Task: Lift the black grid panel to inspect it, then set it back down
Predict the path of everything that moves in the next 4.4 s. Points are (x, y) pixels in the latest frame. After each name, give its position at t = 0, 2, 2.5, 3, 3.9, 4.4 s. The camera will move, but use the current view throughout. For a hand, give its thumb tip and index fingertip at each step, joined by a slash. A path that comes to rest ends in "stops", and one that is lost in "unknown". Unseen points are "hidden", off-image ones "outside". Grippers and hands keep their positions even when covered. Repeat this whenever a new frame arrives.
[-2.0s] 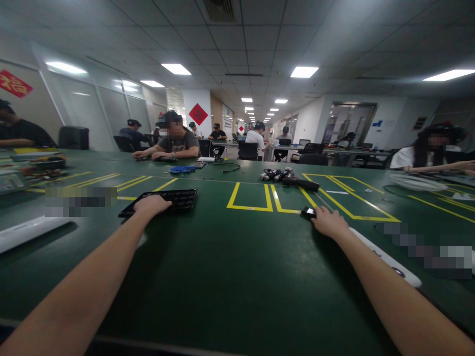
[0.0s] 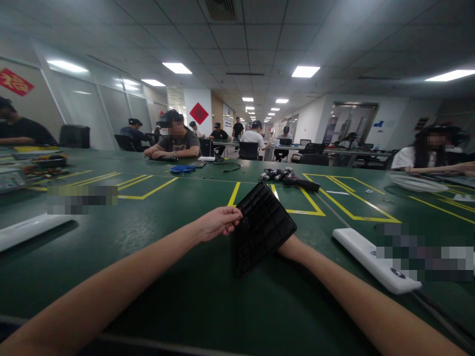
black grid panel: (262, 228) (255, 229) (257, 229) (259, 227) (164, 201) (162, 201)
left hand: (243, 217)/(241, 218) (241, 224)/(239, 225) (237, 224)/(238, 222) (247, 230)/(244, 220) (172, 195)/(163, 198) (225, 218)/(238, 213)
right hand: (258, 232)/(249, 217) (254, 230)/(250, 221) (253, 233)/(246, 221) (255, 234)/(245, 218) (303, 215)/(307, 214) (254, 231)/(256, 216)

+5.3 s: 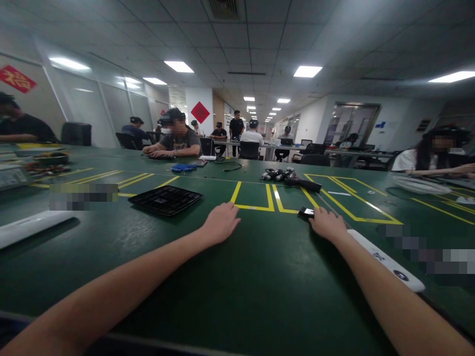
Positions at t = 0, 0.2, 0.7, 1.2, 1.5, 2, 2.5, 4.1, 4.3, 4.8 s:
black grid panel: (166, 200) (166, 200) (166, 200) (168, 200) (169, 200) (259, 208) (265, 227) stops
small black device: (310, 214) (310, 214) (310, 214) (310, 214) (307, 213) (275, 219) hidden hidden hidden hidden
left hand: (242, 223)/(241, 218) (228, 215)/(227, 213) (196, 189)/(199, 190) unknown
right hand: (311, 218)/(315, 213) (311, 218)/(315, 214) (311, 218)/(315, 214) (309, 217)/(312, 212) (309, 217)/(310, 213) (268, 229)/(264, 213) (262, 227)/(254, 219) (260, 227)/(251, 221) (259, 227)/(250, 218) (261, 228)/(254, 217)

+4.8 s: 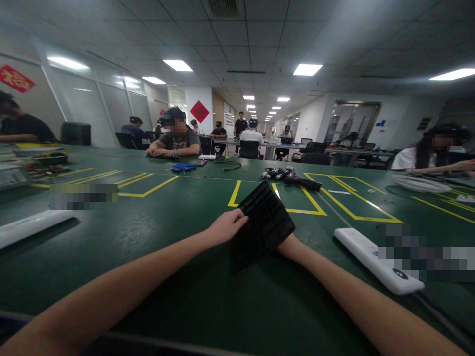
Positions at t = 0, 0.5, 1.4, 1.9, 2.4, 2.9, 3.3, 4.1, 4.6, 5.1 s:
black grid panel: (261, 225) (262, 226) (262, 225) (188, 190) (166, 201) (165, 200) (165, 200) (165, 200) (162, 201) (217, 186)
small black device: hidden hidden hidden (295, 206) (301, 213) (300, 213) (300, 213) (300, 213) (292, 213) (278, 208)
left hand: (248, 217)/(242, 225) (247, 224)/(245, 223) (250, 231)/(248, 220) (192, 194)/(180, 199) (182, 192)/(183, 192) (239, 219)/(245, 213) (260, 253)/(265, 249) (217, 198)/(215, 199) (169, 199)/(156, 197) (212, 193)/(206, 199)
right hand: (259, 227)/(252, 216) (259, 227)/(252, 219) (257, 229)/(250, 214) (294, 211)/(295, 208) (293, 209)/(300, 200) (251, 239)/(254, 224) (287, 209)/(287, 200) (297, 216)/(299, 211) (297, 215)/(298, 212) (280, 214)/(278, 202)

